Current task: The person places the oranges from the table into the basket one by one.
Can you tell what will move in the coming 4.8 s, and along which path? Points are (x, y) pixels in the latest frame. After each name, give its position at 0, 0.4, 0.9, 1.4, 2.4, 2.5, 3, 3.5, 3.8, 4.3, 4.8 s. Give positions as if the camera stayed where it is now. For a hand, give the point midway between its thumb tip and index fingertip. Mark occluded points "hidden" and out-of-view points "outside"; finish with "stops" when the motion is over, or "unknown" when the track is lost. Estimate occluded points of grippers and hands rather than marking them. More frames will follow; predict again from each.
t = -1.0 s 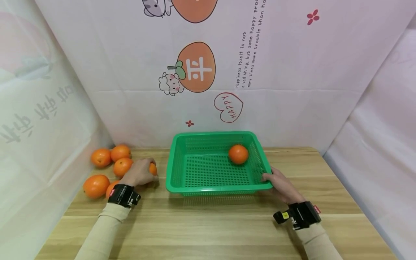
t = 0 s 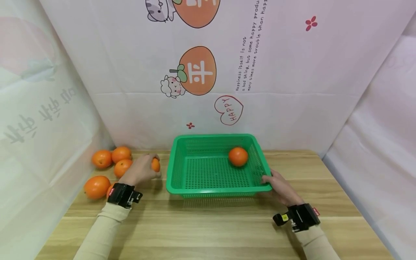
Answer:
orange: (151, 165) (154, 163) (156, 157) (162, 155) (176, 158) (177, 157) (182, 155) (187, 155) (190, 154) (194, 154) (199, 152)
left hand: (157, 168) (164, 164) (167, 158) (173, 158) (188, 161) (190, 160) (194, 160) (199, 159) (202, 160) (206, 160) (211, 158)

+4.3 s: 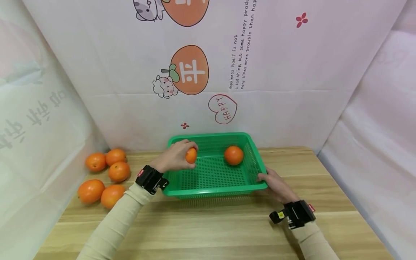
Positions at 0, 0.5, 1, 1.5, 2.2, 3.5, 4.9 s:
orange: (188, 155) (194, 152) (203, 153) (212, 155) (224, 161) (236, 171) (239, 176)
left hand: (201, 160) (206, 158) (215, 159) (224, 161) (234, 167) (246, 180) (250, 182)

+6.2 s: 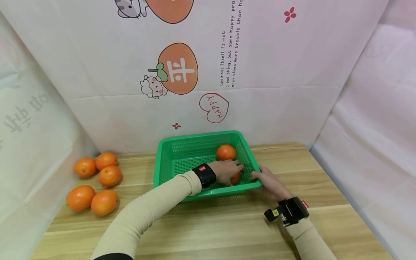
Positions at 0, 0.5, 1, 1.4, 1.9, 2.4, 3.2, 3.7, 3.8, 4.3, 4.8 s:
left hand: (243, 178) (243, 178) (245, 177) (243, 172) (238, 163) (228, 155) (201, 148) (179, 149) (175, 151) (154, 161) (141, 167)

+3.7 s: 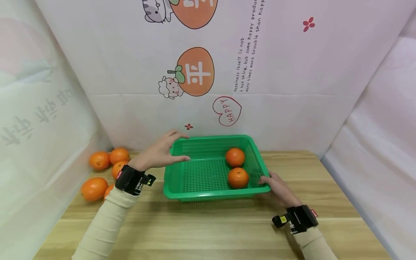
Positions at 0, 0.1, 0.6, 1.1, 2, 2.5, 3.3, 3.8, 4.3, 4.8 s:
orange: (116, 195) (116, 195) (116, 195) (116, 195) (116, 195) (116, 195) (118, 192) (120, 190) (124, 188) (127, 189)
left hand: (193, 149) (188, 150) (167, 159) (155, 164) (138, 175) (136, 184) (137, 193) stops

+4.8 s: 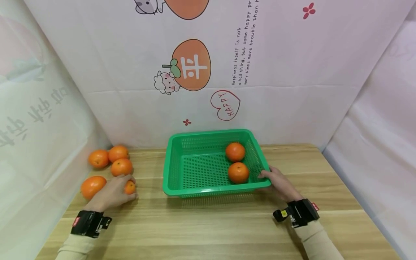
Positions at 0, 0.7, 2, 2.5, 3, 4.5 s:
orange: (125, 188) (129, 185) (142, 172) (147, 169) (158, 166) (197, 153)
left hand: (137, 190) (139, 189) (156, 171) (162, 168) (173, 167) (210, 158)

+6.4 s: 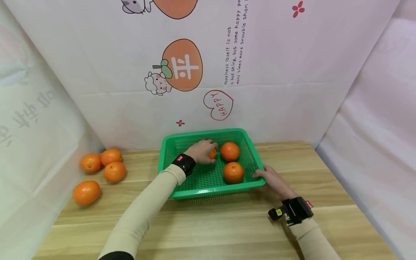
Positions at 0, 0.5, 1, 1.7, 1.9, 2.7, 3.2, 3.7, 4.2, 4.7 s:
left hand: (221, 155) (223, 155) (223, 155) (224, 156) (224, 157) (224, 154) (225, 152) (224, 151) (219, 150) (207, 145)

